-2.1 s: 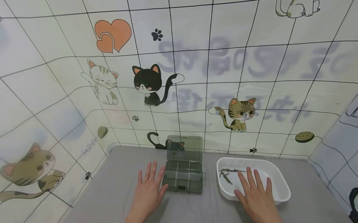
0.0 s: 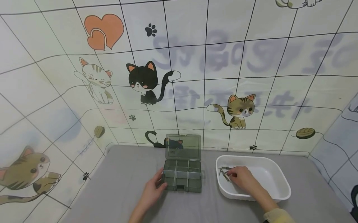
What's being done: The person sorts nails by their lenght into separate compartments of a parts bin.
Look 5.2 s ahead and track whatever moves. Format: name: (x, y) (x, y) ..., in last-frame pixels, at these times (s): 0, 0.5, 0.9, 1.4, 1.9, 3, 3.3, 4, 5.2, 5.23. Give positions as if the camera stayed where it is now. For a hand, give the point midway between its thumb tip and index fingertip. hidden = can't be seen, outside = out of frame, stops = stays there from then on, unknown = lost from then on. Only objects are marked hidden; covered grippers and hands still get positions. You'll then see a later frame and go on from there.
long metal nail: hidden hidden hidden hidden (225, 171) (216, 163) (203, 168) (194, 175) (192, 183) (192, 183)
right hand: (231, 178) (232, 178) (233, 178) (232, 177) (230, 175) (222, 167) (208, 170) (200, 176) (222, 169) (223, 170)

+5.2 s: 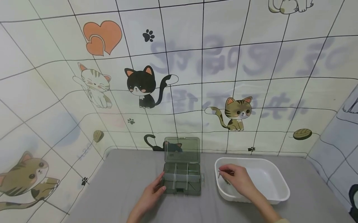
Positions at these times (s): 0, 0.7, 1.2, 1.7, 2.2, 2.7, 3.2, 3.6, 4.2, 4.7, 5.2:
long metal nail: (226, 179) (226, 179) (226, 179) (226, 179) (224, 178) (223, 177) (224, 177) (224, 175) (224, 175) (224, 173) (216, 169)
right hand: (222, 171) (233, 175) (230, 178) (229, 181) (229, 181) (229, 181) (229, 180) (230, 179) (229, 178) (230, 174) (223, 172)

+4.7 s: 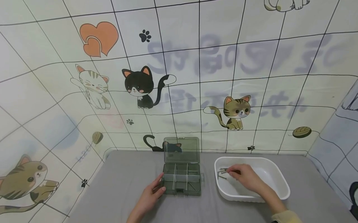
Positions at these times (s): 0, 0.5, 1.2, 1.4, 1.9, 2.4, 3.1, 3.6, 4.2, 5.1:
long metal nail: (223, 172) (216, 169) (197, 174) (195, 176) (193, 179) (192, 186) stops
right hand: (230, 174) (222, 172) (203, 177) (200, 178) (198, 179) (204, 175) (223, 172) (237, 173) (242, 171) (243, 173)

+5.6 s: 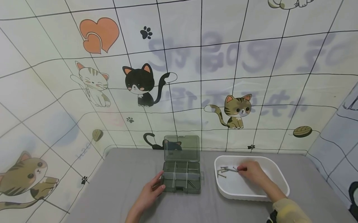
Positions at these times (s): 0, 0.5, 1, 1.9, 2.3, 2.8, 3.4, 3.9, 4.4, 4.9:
dark metal nail: (235, 168) (235, 168) (234, 166) (228, 164) (220, 162) (204, 164) (192, 169) (191, 170) (191, 171) (193, 173)
right hand: (241, 172) (241, 172) (240, 171) (234, 168) (225, 166) (209, 168) (199, 172) (197, 174) (198, 174) (210, 168)

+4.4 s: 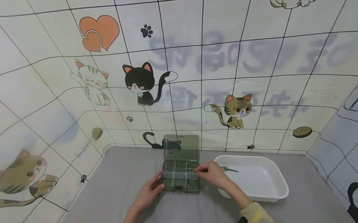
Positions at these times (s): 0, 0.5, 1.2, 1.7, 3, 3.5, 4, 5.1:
dark metal nail: (233, 170) (233, 170) (233, 170) (233, 170) (230, 170) (229, 170) (228, 169) (226, 166)
right hand: (198, 174) (210, 167) (231, 164) (236, 168) (236, 172) (236, 174) (235, 174) (233, 171)

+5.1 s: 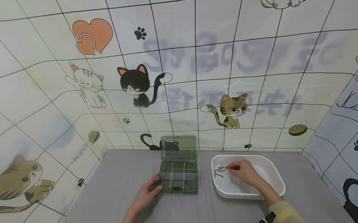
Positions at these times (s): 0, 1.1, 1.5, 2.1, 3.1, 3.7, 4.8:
dark metal nail: (223, 166) (201, 165) (193, 170) (189, 173) stops
right hand: (230, 171) (209, 169) (201, 171) (198, 177) (202, 173) (219, 168) (232, 169)

